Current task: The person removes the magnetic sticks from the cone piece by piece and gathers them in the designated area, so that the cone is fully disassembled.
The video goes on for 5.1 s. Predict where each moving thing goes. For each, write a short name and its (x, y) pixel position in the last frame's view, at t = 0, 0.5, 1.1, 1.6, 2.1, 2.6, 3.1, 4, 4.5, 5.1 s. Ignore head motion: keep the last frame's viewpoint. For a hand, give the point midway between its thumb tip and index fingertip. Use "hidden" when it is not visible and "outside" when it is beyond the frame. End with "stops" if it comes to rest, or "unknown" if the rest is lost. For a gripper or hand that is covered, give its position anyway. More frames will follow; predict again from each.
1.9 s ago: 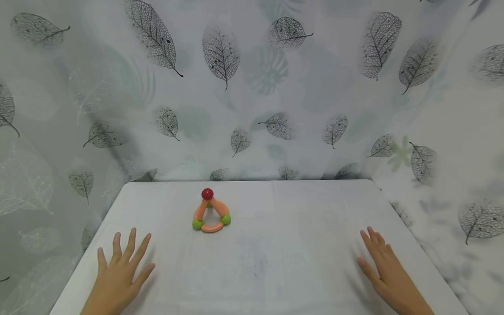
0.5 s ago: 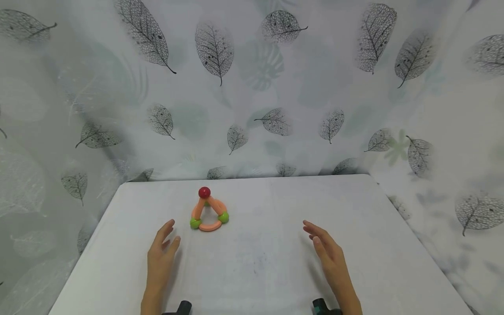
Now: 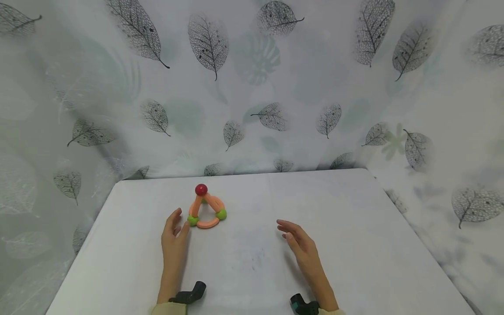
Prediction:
orange magnetic ring base with green balls: (207, 215) (207, 215) (215, 218) (225, 225) (238, 232) (243, 235) (247, 239) stops
red magnetic ball: (201, 190) (201, 190) (210, 194) (222, 200) (238, 208) (243, 210) (247, 214) stops
orange magnetic stick: (196, 206) (197, 206) (204, 208) (216, 215) (230, 222) (235, 226) (239, 229) stops
orange magnetic stick: (212, 203) (212, 203) (221, 206) (233, 214) (248, 223) (252, 225) (256, 229) (257, 230) (256, 232) hidden
left hand: (186, 216) (193, 214) (204, 219) (215, 225) (230, 233) (235, 237) (238, 234) (244, 227) (247, 227) (249, 227)
right hand: (285, 228) (264, 226) (258, 225) (257, 225) (259, 225) (258, 228) (259, 233) (255, 216) (249, 217) (246, 218)

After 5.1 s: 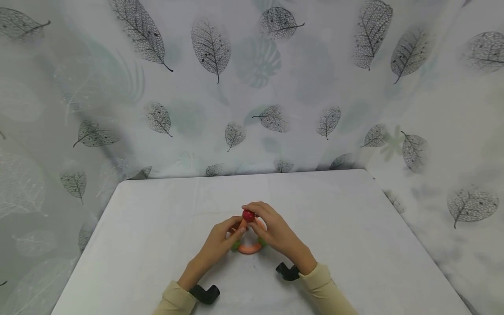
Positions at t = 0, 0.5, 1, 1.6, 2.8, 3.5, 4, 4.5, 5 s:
red magnetic ball: (248, 215) (249, 216) (249, 216) (251, 217) (255, 216) (263, 207) (276, 199) (288, 200) (294, 204)
right hand: (248, 217) (248, 218) (248, 219) (250, 220) (253, 218) (261, 210) (274, 201) (286, 201) (294, 205)

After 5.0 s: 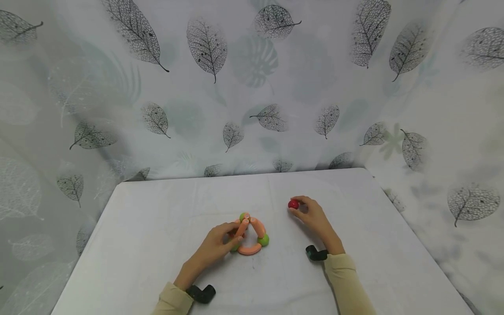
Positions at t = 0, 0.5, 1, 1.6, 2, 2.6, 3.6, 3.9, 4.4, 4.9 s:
orange magnetic stick: (257, 227) (257, 227) (257, 227) (256, 226) (254, 222) (255, 219) (254, 217) stops
right hand: (293, 205) (294, 207) (294, 208) (295, 206) (291, 209) (268, 230) (253, 233) (258, 229) (248, 231) (245, 231)

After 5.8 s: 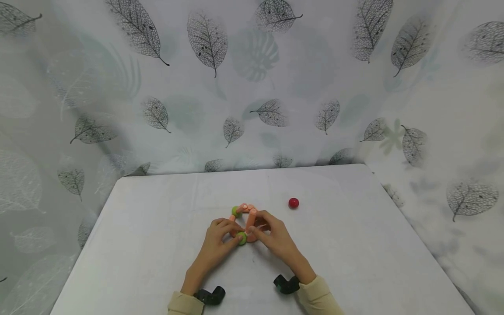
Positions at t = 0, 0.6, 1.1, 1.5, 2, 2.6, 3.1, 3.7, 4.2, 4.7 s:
orange magnetic stick: (251, 220) (272, 205) (295, 198) (307, 198) (310, 201) (309, 208) stops
orange magnetic stick: (252, 208) (255, 213) (254, 216) (255, 216) (253, 216) (249, 215) (245, 215) stops
left hand: (245, 236) (244, 235) (243, 237) (244, 238) (241, 235) (235, 231) (232, 229) (232, 228) (238, 230) (247, 235)
right hand: (250, 224) (271, 208) (296, 200) (309, 200) (314, 204) (312, 209) (311, 210) (309, 206) (296, 207) (273, 216)

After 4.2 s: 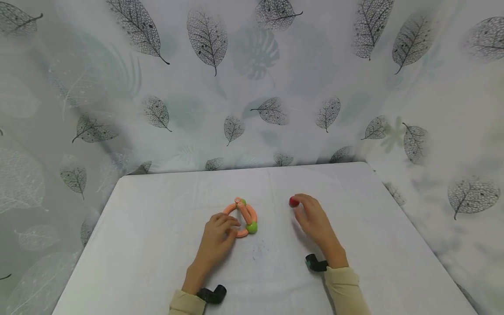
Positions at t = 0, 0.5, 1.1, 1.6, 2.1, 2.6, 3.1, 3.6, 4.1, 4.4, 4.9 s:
orange magnetic stick: (245, 213) (245, 213) (246, 215) (251, 218) (251, 219) (252, 221) (255, 222) (273, 204) (295, 194) (307, 194) (321, 196)
left hand: (239, 228) (247, 233) (248, 235) (250, 238) (254, 236) stops
right hand: (296, 205) (274, 214) (261, 223) (257, 227) (256, 228) (256, 228) (257, 227) (274, 214) (296, 204) (309, 202) (326, 206)

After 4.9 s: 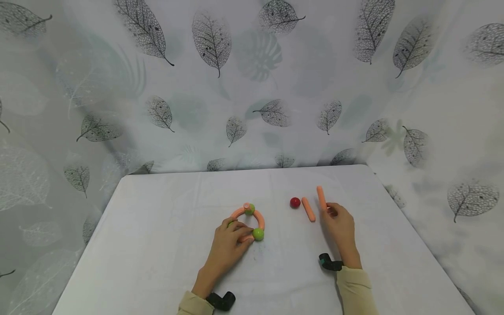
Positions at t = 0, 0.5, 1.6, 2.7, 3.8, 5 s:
left hand: (255, 236) (254, 235) (255, 236) (241, 208) (244, 209) (245, 209)
right hand: (327, 207) (327, 211) (327, 211) (279, 206) (249, 212) (258, 209)

